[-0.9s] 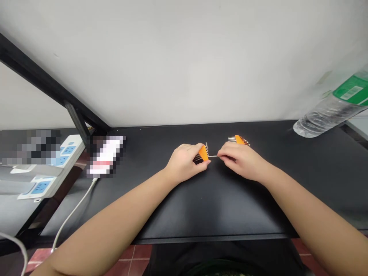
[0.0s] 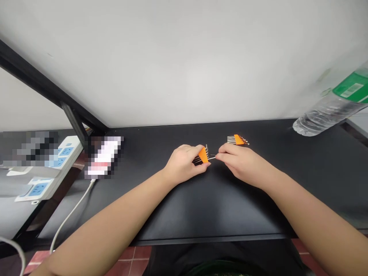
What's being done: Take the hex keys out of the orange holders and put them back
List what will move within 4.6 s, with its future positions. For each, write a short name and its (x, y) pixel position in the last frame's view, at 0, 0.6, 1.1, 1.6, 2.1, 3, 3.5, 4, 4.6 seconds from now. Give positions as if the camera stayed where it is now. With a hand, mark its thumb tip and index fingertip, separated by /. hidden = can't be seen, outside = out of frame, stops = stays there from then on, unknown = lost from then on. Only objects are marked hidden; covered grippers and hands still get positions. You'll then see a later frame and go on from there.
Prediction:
light orange hex key holder: (203, 155) (205, 157) (204, 156) (204, 156) (202, 152) (204, 156) (204, 156) (195, 145) (194, 142)
orange hex key holder: (239, 140) (239, 140) (239, 140) (239, 140) (239, 140) (239, 140) (239, 140) (237, 139) (211, 158)
thin silver hex key: hidden hidden (217, 155) (221, 159) (214, 159) (209, 162) hidden hidden hidden
left hand: (209, 162)/(205, 154) (209, 165)/(206, 153) (209, 164)/(205, 154) (208, 164)/(206, 152) (207, 161)/(204, 146) (208, 163)/(207, 151) (208, 165)/(207, 152) (195, 151)/(195, 135) (210, 170)/(206, 157)
right hand: (228, 159)/(219, 165) (215, 160)/(214, 166) (227, 154)/(227, 157) (230, 164)/(230, 166) (225, 162)/(223, 166) (216, 163)/(209, 167) (218, 156)/(218, 158) (240, 139)/(241, 141) (217, 160)/(217, 162)

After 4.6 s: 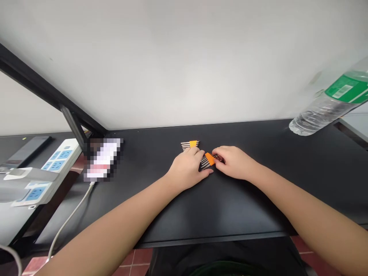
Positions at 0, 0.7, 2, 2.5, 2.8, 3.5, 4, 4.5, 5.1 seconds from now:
orange hex key holder: (210, 159) (205, 160) (205, 161) (205, 161) (205, 160) (205, 158) (202, 158) (201, 157) (205, 160)
left hand: (209, 171)/(205, 158) (206, 166)/(201, 163) (204, 166)/(201, 161) (204, 166)/(201, 162) (204, 165)/(199, 162) (206, 164)/(200, 162) (204, 162)/(198, 160) (204, 162)/(198, 157) (206, 166)/(202, 155)
right hand: (216, 160)/(216, 162) (216, 164)/(218, 164) (217, 159)/(222, 164) (221, 160)/(223, 163) (222, 158)/(226, 164) (220, 156)/(215, 158) (224, 154)/(223, 159) (227, 157)/(229, 160) (212, 155)/(212, 155)

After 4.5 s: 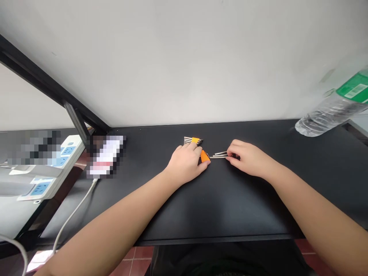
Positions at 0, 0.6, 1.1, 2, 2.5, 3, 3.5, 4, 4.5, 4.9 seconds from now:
orange hex key holder: (205, 156) (208, 159) (212, 158) (217, 162) (222, 156) (214, 151) (209, 144) stops
left hand: (207, 161)/(201, 156) (210, 166)/(205, 155) (211, 162)/(214, 152) (217, 161)/(219, 146) (219, 157)/(224, 152) (214, 155)/(216, 144) (212, 150)/(210, 136) stops
right hand: (231, 157)/(233, 160) (215, 155)/(216, 155) (213, 154)/(215, 156) (218, 154)/(223, 158) (225, 150)/(229, 155) (232, 142)/(231, 147) (237, 149)/(235, 151) (235, 145)/(225, 144) (242, 145)/(231, 148) (235, 145)/(231, 148)

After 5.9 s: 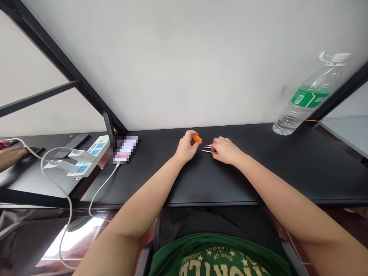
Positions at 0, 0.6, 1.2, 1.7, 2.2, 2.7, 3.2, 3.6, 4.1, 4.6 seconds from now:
orange hex key holder: (197, 139) (197, 143) (203, 145) (201, 142) (203, 143) (199, 142) (200, 142) (199, 141) (201, 145) (202, 143)
largest silver hex key: (209, 152) (208, 143) (209, 147) (206, 146) (204, 148) hidden hidden hidden hidden hidden
left hand: (200, 142)/(198, 135) (201, 144)/(199, 143) (208, 149)/(204, 147) (207, 147)/(204, 139) (206, 150)/(203, 133) (201, 147)/(201, 137) (200, 148)/(202, 136) (199, 147)/(202, 135) (201, 149)/(205, 139) (203, 148)/(203, 136)
right hand: (214, 153)/(215, 155) (216, 147)/(214, 148) (211, 147)/(207, 149) (206, 147)/(204, 148) (207, 146)/(209, 149) (213, 147)/(212, 148) (216, 155)/(216, 157) (215, 150)/(215, 150) (212, 146)/(214, 149) (207, 142)/(210, 146)

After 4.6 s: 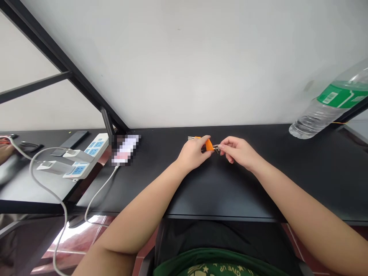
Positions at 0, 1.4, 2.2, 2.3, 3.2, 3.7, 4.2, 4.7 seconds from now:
orange hex key holder: (209, 146) (209, 150) (209, 147) (209, 147) (206, 148) (207, 149) (209, 150) (215, 158)
slim silver hex key: hidden hidden hidden hidden (222, 148) (222, 153) (218, 152) (219, 156)
left hand: (211, 151)/(211, 138) (208, 154)/(212, 141) (207, 152)/(212, 139) (207, 152)/(212, 139) (207, 152)/(210, 144) (207, 153)/(210, 143) (208, 155)/(214, 145) (213, 159)/(216, 154)
right hand: (217, 146)/(219, 150) (227, 153)/(225, 154) (226, 157)/(225, 157) (225, 157)/(225, 158) (229, 148)/(224, 148) (230, 157)/(230, 159) (226, 157)/(225, 158) (214, 151)/(219, 154)

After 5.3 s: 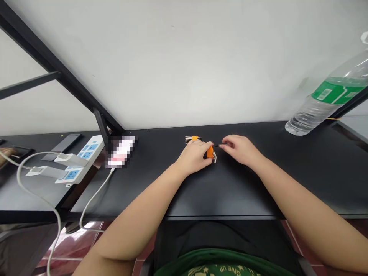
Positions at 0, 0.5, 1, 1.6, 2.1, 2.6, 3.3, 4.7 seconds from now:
small silver hex key: (219, 146) (220, 146) (222, 153) (217, 152) (217, 154) (215, 148) hidden hidden
right hand: (221, 146)/(222, 147) (227, 147)/(223, 147) (229, 157)/(230, 158) (225, 155)/(224, 157) (224, 158)/(222, 158) (216, 145)/(219, 150) (223, 145)/(222, 147) (224, 152)/(222, 153)

